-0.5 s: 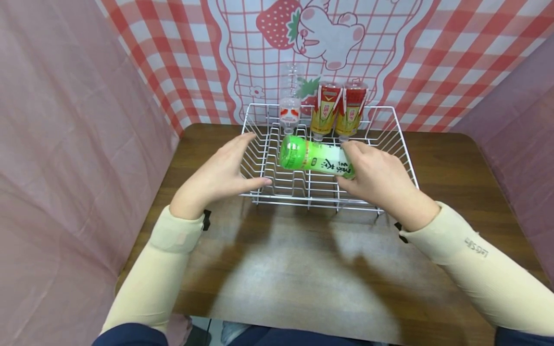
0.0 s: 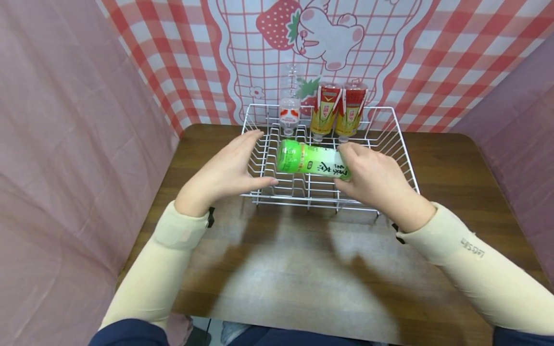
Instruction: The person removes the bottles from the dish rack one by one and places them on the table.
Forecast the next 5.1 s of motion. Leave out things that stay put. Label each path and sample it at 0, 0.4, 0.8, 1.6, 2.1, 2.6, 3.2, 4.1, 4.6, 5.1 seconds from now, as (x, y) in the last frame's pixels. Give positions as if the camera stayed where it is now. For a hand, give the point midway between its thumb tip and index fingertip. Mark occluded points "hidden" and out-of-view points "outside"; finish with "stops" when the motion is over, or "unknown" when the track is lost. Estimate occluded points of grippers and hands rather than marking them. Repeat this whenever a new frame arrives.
green tea bottle: (322, 161) (321, 163) (317, 164) (314, 168) (312, 170) (312, 171) (312, 172) (310, 171) (308, 169) (306, 165)
left hand: (274, 157) (285, 157) (294, 158) (303, 168) (305, 176) (305, 179) (305, 178) (304, 181) (302, 179) (296, 174)
right hand: (345, 169) (342, 171) (339, 171) (335, 171) (333, 171) (333, 171) (331, 171) (332, 170) (326, 167) (330, 165)

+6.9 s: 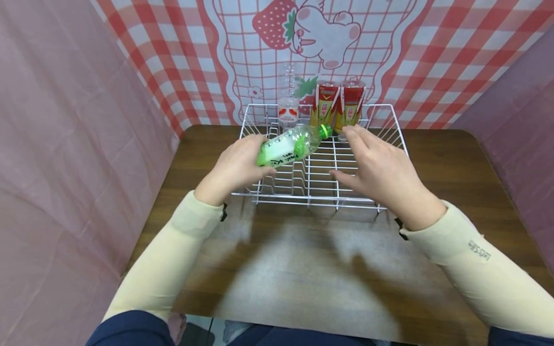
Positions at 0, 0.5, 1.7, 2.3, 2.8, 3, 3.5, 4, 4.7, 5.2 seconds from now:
green tea bottle: (282, 149) (277, 146) (260, 134) (248, 129) (239, 125) (234, 122) (223, 120) (216, 118) (207, 123) (202, 127)
left hand: (278, 160) (273, 156) (257, 148) (247, 143) (239, 139) (235, 137) (227, 135) (221, 135) (214, 136) (209, 140)
right hand: (342, 153) (347, 151) (353, 152) (357, 153) (362, 153) (364, 153) (370, 151) (375, 150) (380, 150) (382, 150)

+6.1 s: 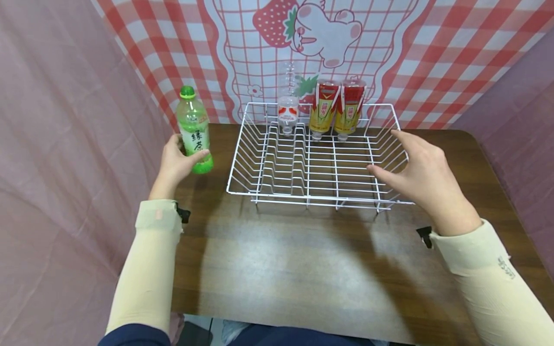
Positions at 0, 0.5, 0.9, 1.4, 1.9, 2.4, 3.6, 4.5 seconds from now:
green tea bottle: (195, 134) (193, 137) (192, 140) (192, 143) (195, 148) (197, 151) (198, 156) (198, 156)
left hand: (205, 144) (204, 146) (204, 147) (204, 151) (206, 155) (207, 157) stops

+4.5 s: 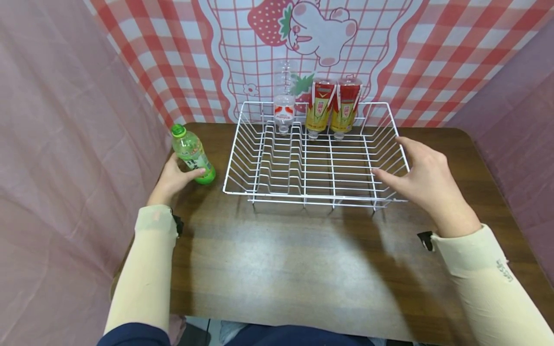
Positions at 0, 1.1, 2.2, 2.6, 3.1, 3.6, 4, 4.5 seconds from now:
left hand: (204, 160) (186, 144) (184, 136) (185, 135) (184, 134) (189, 135) (197, 141) (201, 142)

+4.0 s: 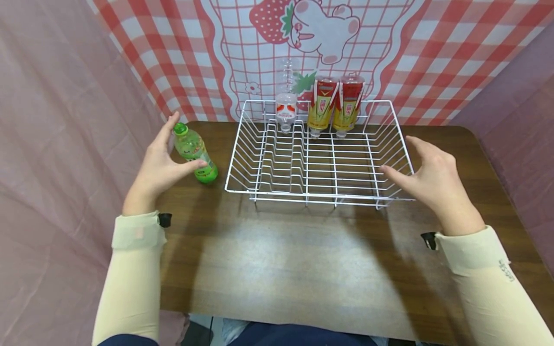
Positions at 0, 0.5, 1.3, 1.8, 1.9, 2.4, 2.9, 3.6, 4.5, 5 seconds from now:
left hand: (199, 139) (203, 140) (216, 151) (224, 156) (227, 159) (238, 167) (243, 172) (247, 174) unknown

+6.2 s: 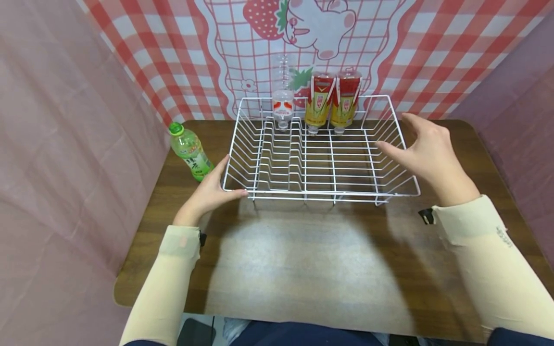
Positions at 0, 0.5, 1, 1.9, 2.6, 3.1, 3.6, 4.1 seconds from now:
right hand: (393, 131) (386, 125) (383, 116) (376, 109) (369, 107) (365, 108) (364, 110) (361, 110)

